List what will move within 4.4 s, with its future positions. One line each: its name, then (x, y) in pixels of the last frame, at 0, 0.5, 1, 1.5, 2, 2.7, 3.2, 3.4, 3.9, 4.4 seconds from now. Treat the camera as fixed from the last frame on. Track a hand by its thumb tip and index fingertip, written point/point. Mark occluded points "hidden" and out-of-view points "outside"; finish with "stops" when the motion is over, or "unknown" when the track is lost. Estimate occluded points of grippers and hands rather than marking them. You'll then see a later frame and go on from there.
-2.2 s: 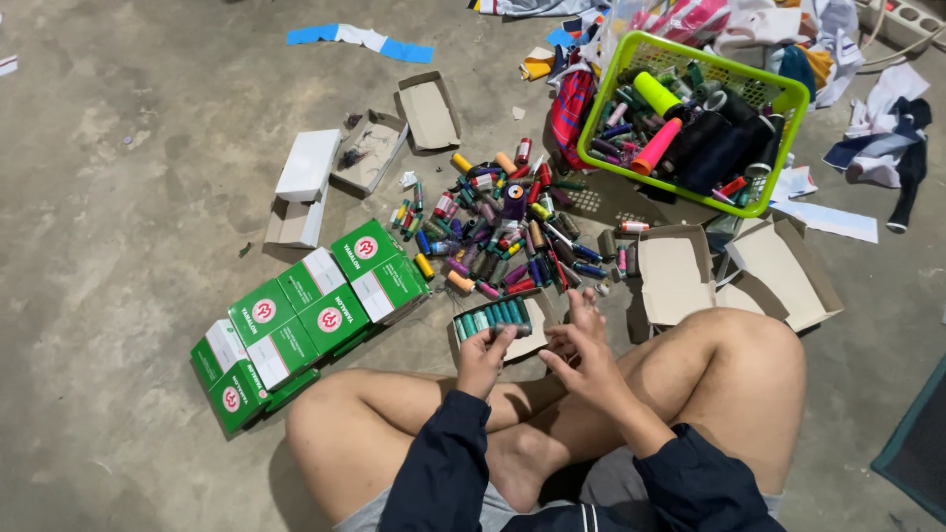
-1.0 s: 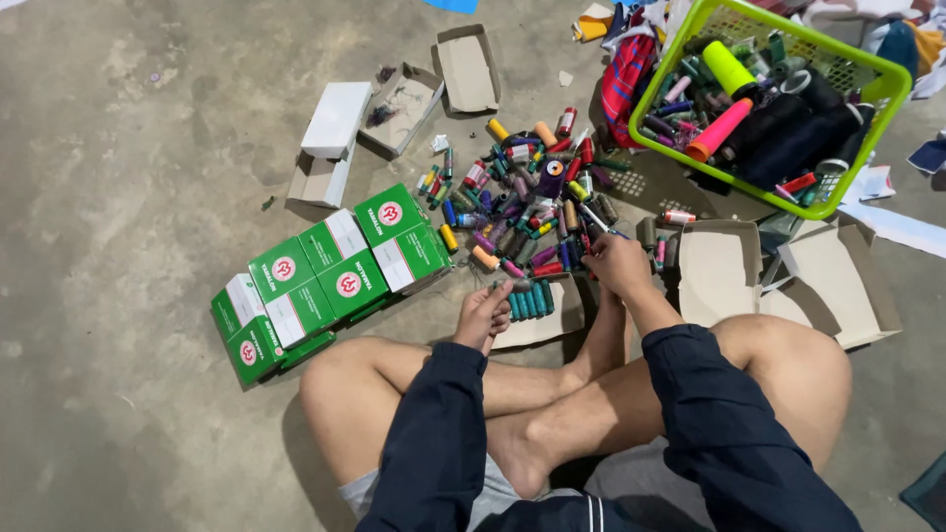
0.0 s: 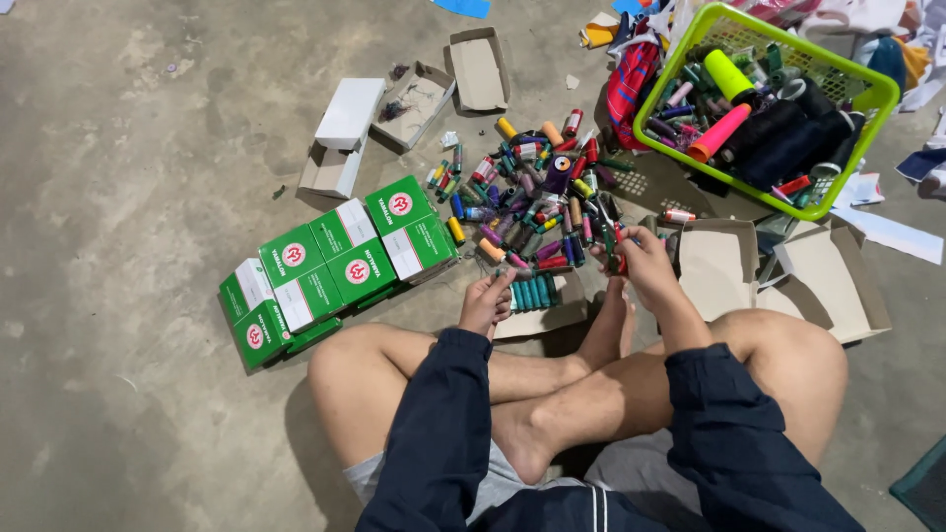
red-handled thread snips: (616, 253) (572, 280) (573, 270) (579, 268) (557, 278) (543, 314) (547, 309) (548, 297) (553, 294) (572, 291)
left hand: (516, 267)/(502, 289) (527, 278)/(519, 295) (528, 278)/(534, 276) (534, 286)/(545, 284) (525, 274)/(523, 297) (508, 256)/(509, 279) (517, 269)/(520, 286) (523, 276)/(532, 282) (528, 277)/(524, 304) (528, 274)/(524, 303)
right hand: (612, 247)/(609, 234) (551, 295)/(559, 273) (547, 277)/(550, 270) (556, 272)/(560, 265) (534, 291)/(538, 275) (535, 286)/(529, 321) (543, 282)/(538, 312) (553, 275)/(548, 306) (554, 270)/(548, 305) (582, 260)/(560, 281)

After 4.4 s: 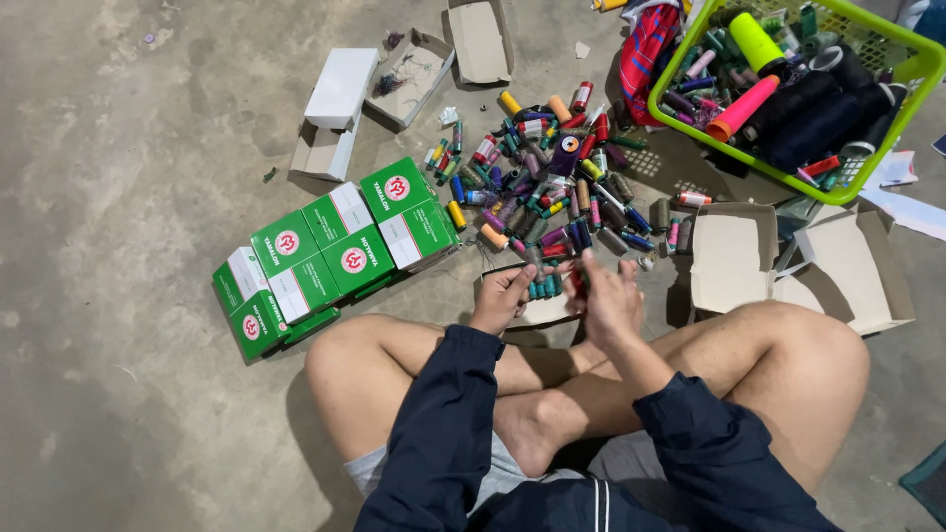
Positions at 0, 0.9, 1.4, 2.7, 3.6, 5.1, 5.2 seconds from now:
left hand: (531, 265)/(527, 295) (520, 269)/(529, 270) (546, 264)/(548, 270) (511, 271)/(509, 259) (494, 234)/(498, 227) (519, 230)/(521, 221) (516, 230)/(515, 219)
right hand: (590, 250)/(565, 272) (605, 237)/(603, 236) (610, 231)/(608, 233) (570, 229)/(583, 226) (553, 221)/(546, 207) (530, 235)/(544, 202) (532, 235)/(540, 201)

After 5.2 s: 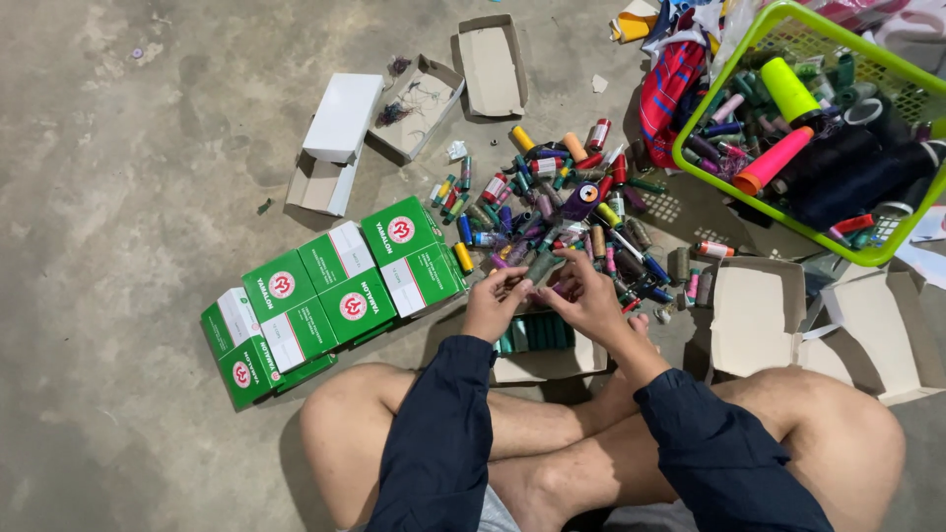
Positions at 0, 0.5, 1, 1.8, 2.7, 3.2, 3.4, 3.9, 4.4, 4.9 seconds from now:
grey-green thread spool: (542, 267) (535, 280) (536, 279) (537, 272) (522, 275) (533, 273) (534, 278) (527, 273) (537, 274) hidden
left hand: (528, 282)/(527, 268) (529, 290)/(531, 259) (529, 283)/(528, 272) (526, 277)/(526, 276) (542, 290)/(526, 246) (528, 280)/(527, 265) (528, 281)/(526, 269) (517, 273)/(516, 266) (536, 286)/(531, 266) (493, 272)/(496, 260)
right hand: (545, 289)/(554, 253) (546, 278)/(543, 267) (549, 274)/(545, 271) (545, 278)/(546, 261) (573, 250)/(567, 248) (544, 280)/(532, 260) (540, 284)/(532, 265) (569, 273)/(580, 237) (553, 275)/(548, 264) (564, 265)/(573, 258)

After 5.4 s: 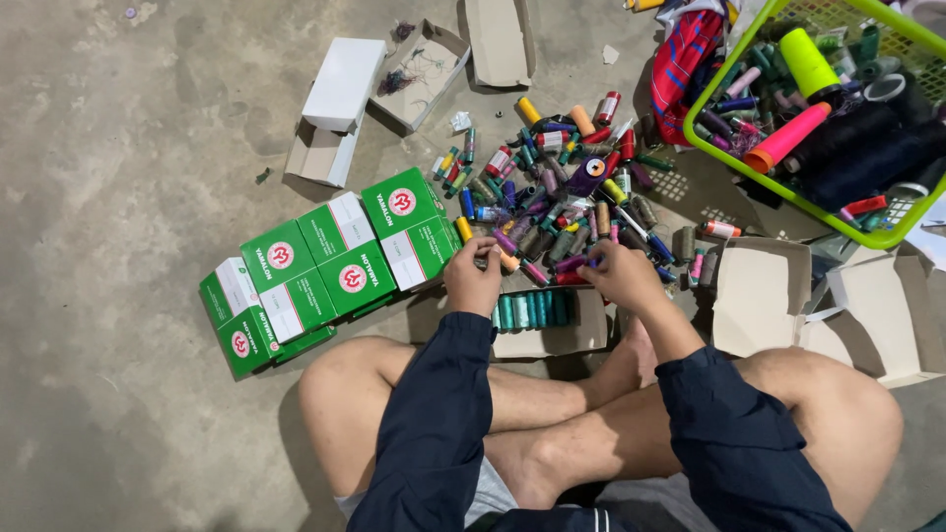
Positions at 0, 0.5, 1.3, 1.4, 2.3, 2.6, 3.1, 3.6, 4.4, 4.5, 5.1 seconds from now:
left hand: (497, 251)/(496, 246) (512, 262)/(509, 258) (519, 269)/(519, 260) (521, 270)/(521, 261) (523, 269)/(524, 260) (519, 261)/(523, 253) (464, 262)/(432, 216) (497, 245)/(484, 213) (481, 243)/(480, 223) (497, 241)/(499, 228) (693, 466)/(735, 453)
right hand: (579, 272)/(589, 261) (589, 289)/(593, 279) (588, 263)/(588, 232) (568, 278)/(563, 240) (576, 239)/(593, 209) (573, 241)/(567, 227) (584, 237)/(578, 222) (643, 243)/(645, 211) (704, 249)/(699, 229) (726, 235)/(727, 215) (799, 223)/(797, 215)

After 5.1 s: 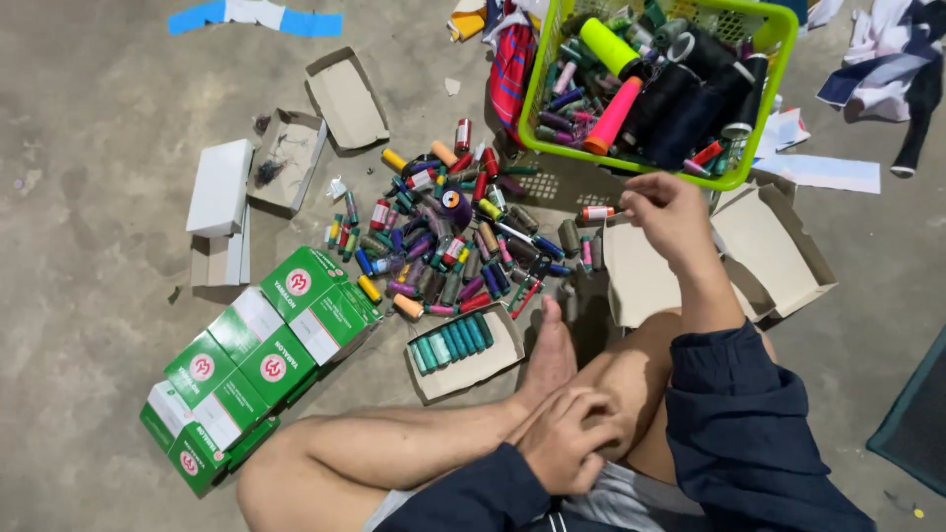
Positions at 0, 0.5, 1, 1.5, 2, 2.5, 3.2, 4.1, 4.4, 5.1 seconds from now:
neon pink thread cone: (612, 117) (612, 117) (612, 117) (612, 117) (612, 117) (613, 112) (580, 84) (617, 112) (608, 103) (623, 97)
left hand: (591, 455)/(622, 431) (571, 463)/(599, 440) (559, 478)/(574, 443) (526, 333)/(533, 315) (556, 192)/(558, 167) (606, 120)/(597, 110) (571, 88)/(559, 76) (616, 148)/(599, 121) (585, 124)/(576, 117) (579, 150)/(588, 121)
right hand: (626, 195)/(623, 187) (607, 206)/(606, 203) (583, 212)/(591, 209) (585, 207)/(591, 202) (641, 119)/(644, 105) (679, 119)/(710, 87) (679, 115)/(707, 85) (680, 91)/(692, 72) (660, 123)/(654, 118) (630, 132)/(629, 108)

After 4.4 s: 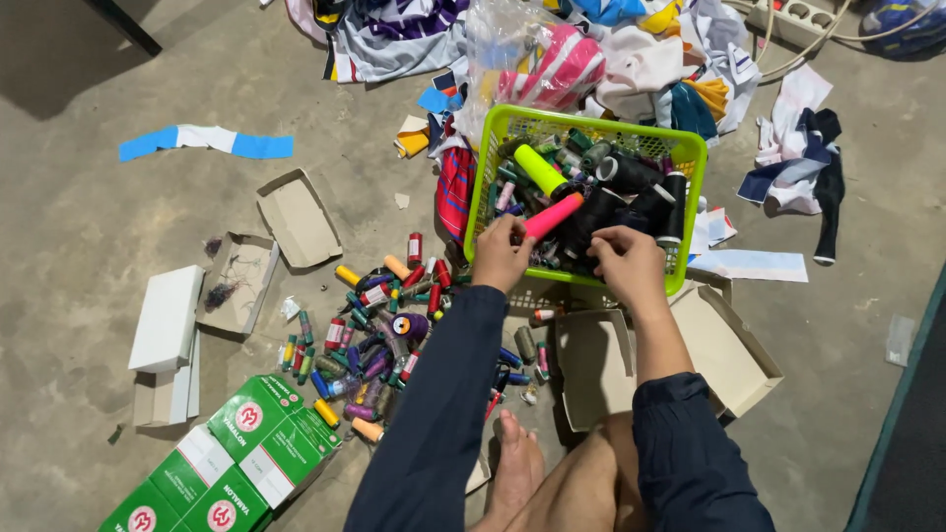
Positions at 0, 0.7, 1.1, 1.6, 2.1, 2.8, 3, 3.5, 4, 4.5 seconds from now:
pale green thread spool: hidden hidden hidden hidden (435, 364) (391, 500) (382, 527) (372, 508) (356, 485) (391, 498)
left hand: (531, 239)/(521, 234) (525, 269)/(532, 239) (514, 233)/(525, 220) (527, 222)/(525, 212) (413, 367)/(411, 350) (382, 492)/(379, 472) (372, 525)/(371, 500) (352, 517)/(358, 499) (348, 496)/(348, 476) (393, 516)/(366, 457)
right hand: (598, 242)/(593, 236) (570, 253)/(567, 229) (556, 257)/(553, 237) (554, 257)/(553, 236) (573, 258)/(592, 225) outside/(376, 484) outside/(379, 530) (413, 510)/(404, 500) (456, 485)/(432, 445) (408, 500)/(400, 482)

